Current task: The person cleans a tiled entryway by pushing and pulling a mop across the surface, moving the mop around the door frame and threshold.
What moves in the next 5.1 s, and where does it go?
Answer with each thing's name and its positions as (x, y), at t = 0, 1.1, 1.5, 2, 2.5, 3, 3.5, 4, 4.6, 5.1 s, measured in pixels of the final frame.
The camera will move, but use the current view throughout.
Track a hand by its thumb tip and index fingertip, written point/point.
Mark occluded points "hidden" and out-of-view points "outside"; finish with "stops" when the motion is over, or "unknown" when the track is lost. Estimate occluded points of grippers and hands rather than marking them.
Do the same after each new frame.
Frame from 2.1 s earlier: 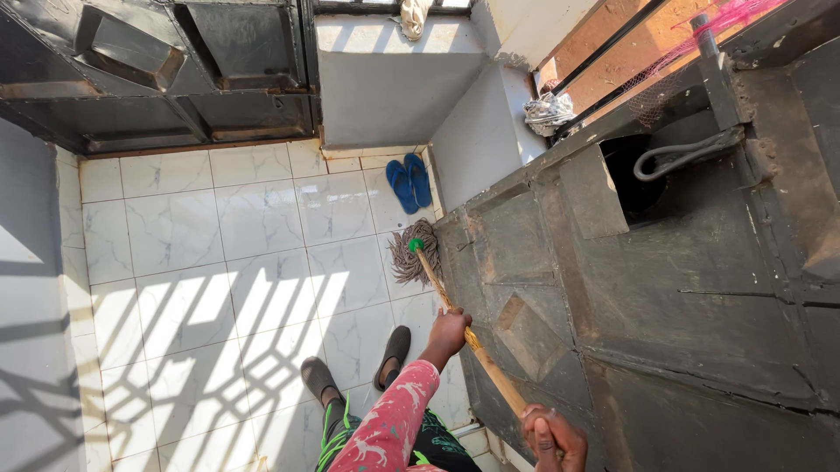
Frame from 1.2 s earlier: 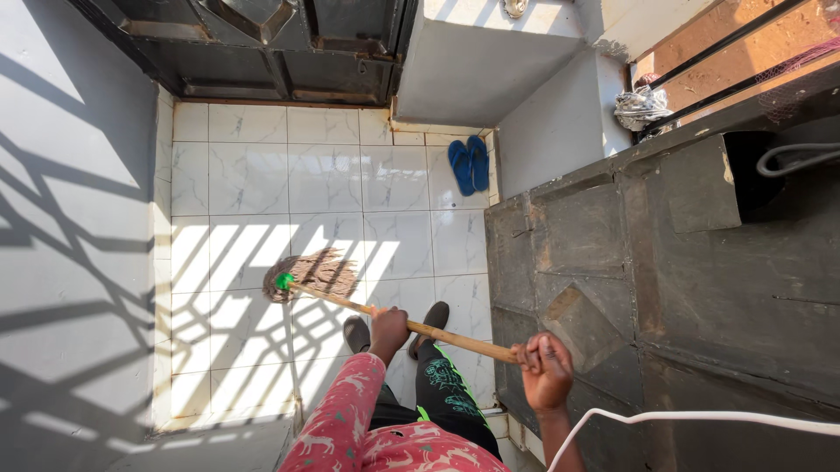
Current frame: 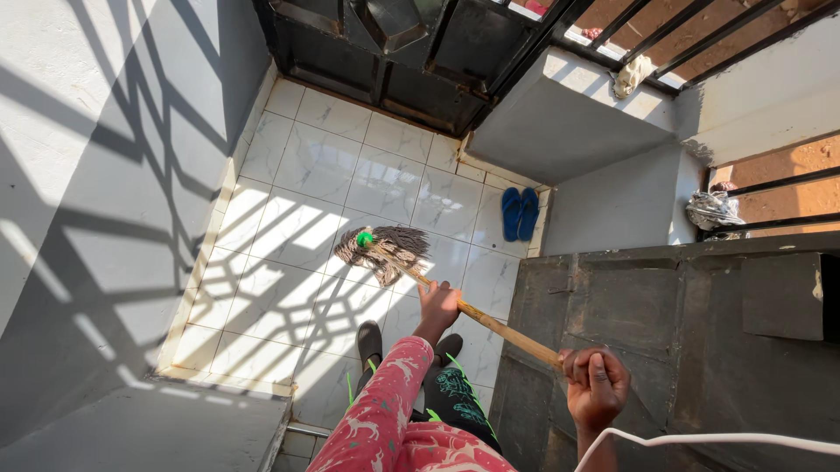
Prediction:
wooden-handled string mop: (423, 281) (369, 328) (376, 282) (260, 299) (242, 367) (307, 326) (329, 327) (246, 359) (165, 420) (243, 448)
left hand: (455, 303)/(457, 302) (423, 340)/(423, 335) (416, 298)/(419, 294) (322, 297)/(322, 295) (308, 337)/(302, 332) (372, 313)/(366, 313) (396, 310)/(390, 306) (314, 337)/(315, 336) (244, 362)/(240, 360) (314, 369)/(308, 371)
right hand: (600, 356)/(579, 367) (561, 372)/(547, 387) (498, 384)/(489, 394) (385, 324)/(389, 341) (345, 318)/(356, 334) (418, 381)/(437, 387) (446, 290)/(442, 311) (376, 354)/(379, 367) (228, 435)/(256, 439) (234, 414)/(265, 414)

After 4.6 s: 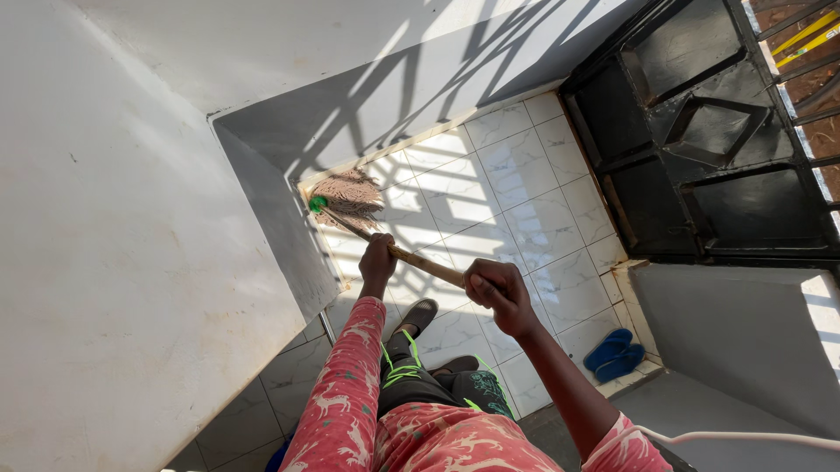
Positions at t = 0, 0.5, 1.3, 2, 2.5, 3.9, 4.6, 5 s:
wooden-handled string mop: (364, 235) (393, 298) (444, 259) (470, 264) (437, 266) (479, 275) (378, 365) (438, 276)
left hand: (394, 247)/(392, 243) (436, 294)/(429, 291) (463, 294)/(465, 293) (500, 294)/(496, 291) (467, 280)/(458, 283) (514, 293)/(513, 289) (425, 341)/(420, 340) (477, 289)/(471, 289)
right hand: (474, 274)/(476, 294) (506, 264)/(514, 282) (559, 367)/(564, 378) (633, 306)/(606, 318) (616, 300)/(594, 312) (671, 305)/(649, 317) (547, 318)/(539, 339) (598, 320)/(581, 332)

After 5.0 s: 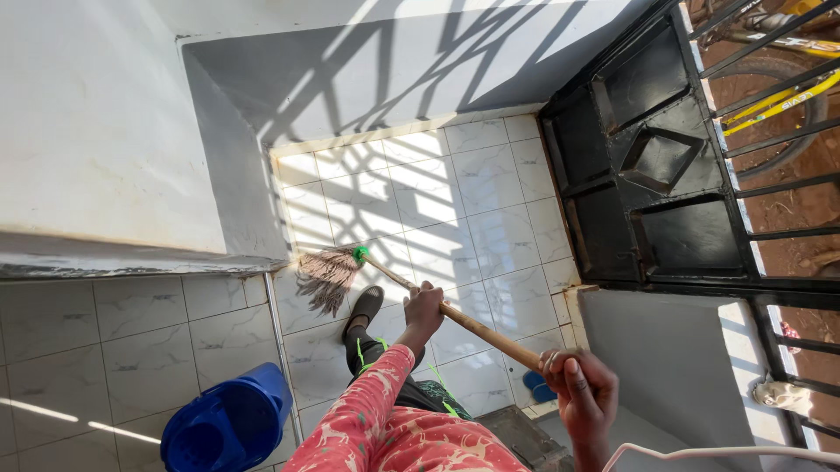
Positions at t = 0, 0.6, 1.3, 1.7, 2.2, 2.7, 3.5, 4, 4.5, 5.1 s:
wooden-handled string mop: (404, 283) (494, 238) (398, 215) (455, 196) (559, 200) (554, 201) (516, 95) (548, 66) (559, 121) (583, 174)
left hand: (447, 302)/(440, 300) (502, 291)/(497, 285) (408, 264)/(410, 260) (458, 246)/(456, 242) (538, 253)/(539, 251) (549, 252)/(550, 255) (502, 144)/(511, 137) (526, 126)/(530, 125) (524, 182)/(527, 181) (553, 232)/(556, 235)
right hand: (575, 359)/(554, 370) (575, 297)/(561, 309) (552, 298)/(532, 303) (588, 280)/(568, 298) (615, 259)/(607, 279) (708, 281)/(687, 281) (627, 153)/(609, 160) (648, 120)/(624, 135) (632, 181)/(613, 192) (693, 203)/(662, 214)

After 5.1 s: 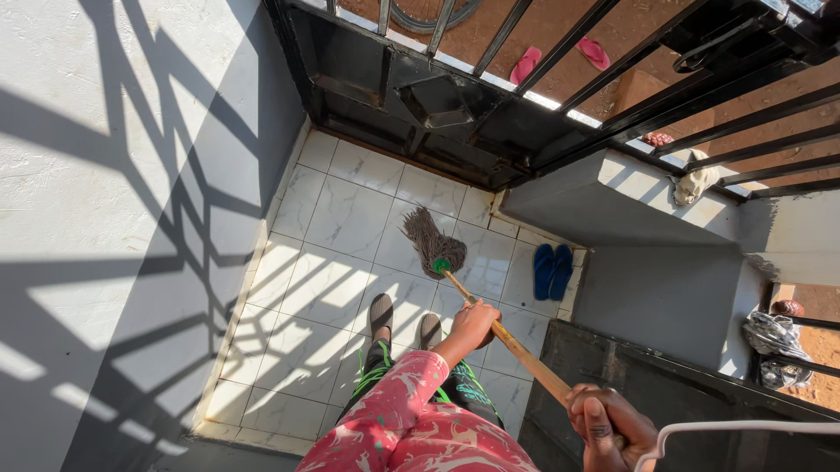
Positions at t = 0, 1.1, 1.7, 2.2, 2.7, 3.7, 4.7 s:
wooden-handled string mop: (467, 296) (359, 189) (419, 207) (475, 247) (449, 230) (454, 238) (350, 243)
left hand: (492, 321)/(496, 319) (382, 220)/(384, 214) (430, 245)/(433, 241) (478, 283)/(482, 282) (454, 260)/(459, 262) (468, 272)/(472, 273) (379, 265)/(384, 265)
right hand: (594, 398)/(574, 413) (473, 274)/(471, 289) (477, 349)/(480, 360) (508, 365)/(509, 391) (537, 352)/(522, 371) (569, 359)/(554, 376) (495, 309)/(487, 329)

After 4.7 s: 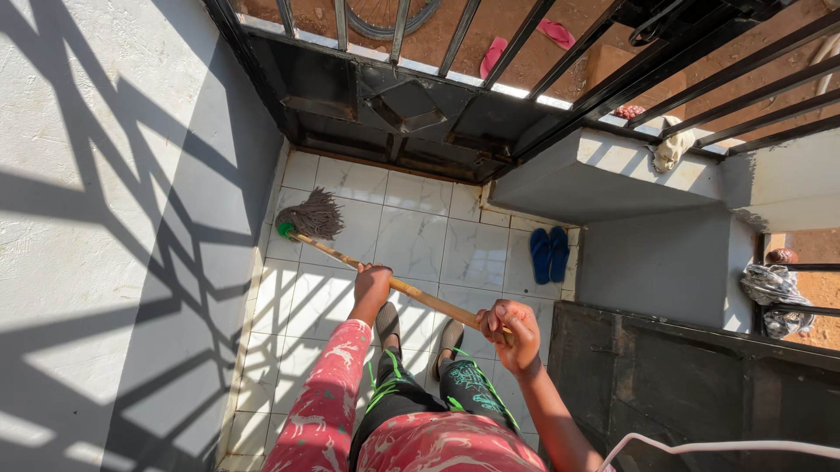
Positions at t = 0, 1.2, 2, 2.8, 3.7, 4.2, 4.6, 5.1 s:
wooden-handled string mop: (352, 262) (500, 270) (436, 313) (504, 276) (388, 253) (425, 300) (514, 289) (568, 310)
left hand: (384, 279)/(389, 278) (492, 305)/(498, 303) (459, 337)/(460, 335) (509, 312)/(513, 310) (411, 273)/(414, 275) (443, 321)/(442, 321) (506, 322)/(508, 322) (540, 343)/(545, 344)
right hand: (503, 308)/(499, 329) (564, 399)/(553, 422) (640, 369)/(620, 385) (664, 458)/(616, 447) (550, 329)/(531, 346) (599, 391)/(584, 415) (626, 438)/(618, 458) (637, 419)/(621, 440)

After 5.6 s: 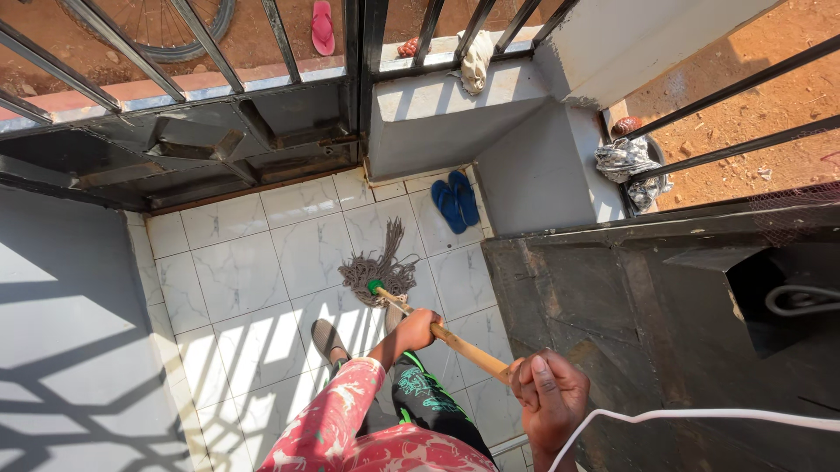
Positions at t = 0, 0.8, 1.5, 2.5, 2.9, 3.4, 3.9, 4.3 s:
wooden-handled string mop: (406, 309) (431, 233) (443, 258) (311, 419) outside outside (471, 388) (496, 413)
left hand: (436, 333)/(439, 330) (453, 270)/(456, 268) (481, 277)/(470, 277) (374, 374)/(369, 370) (357, 441)/(353, 437) (423, 414)/(419, 413) (501, 350)/(492, 351) (528, 358)/(525, 354)
right hand: (539, 359)/(530, 390) (526, 365)/(539, 373) (545, 332)/(540, 354) (461, 402)/(461, 420) (393, 448)/(406, 465) outside outside (721, 433)/(711, 449)

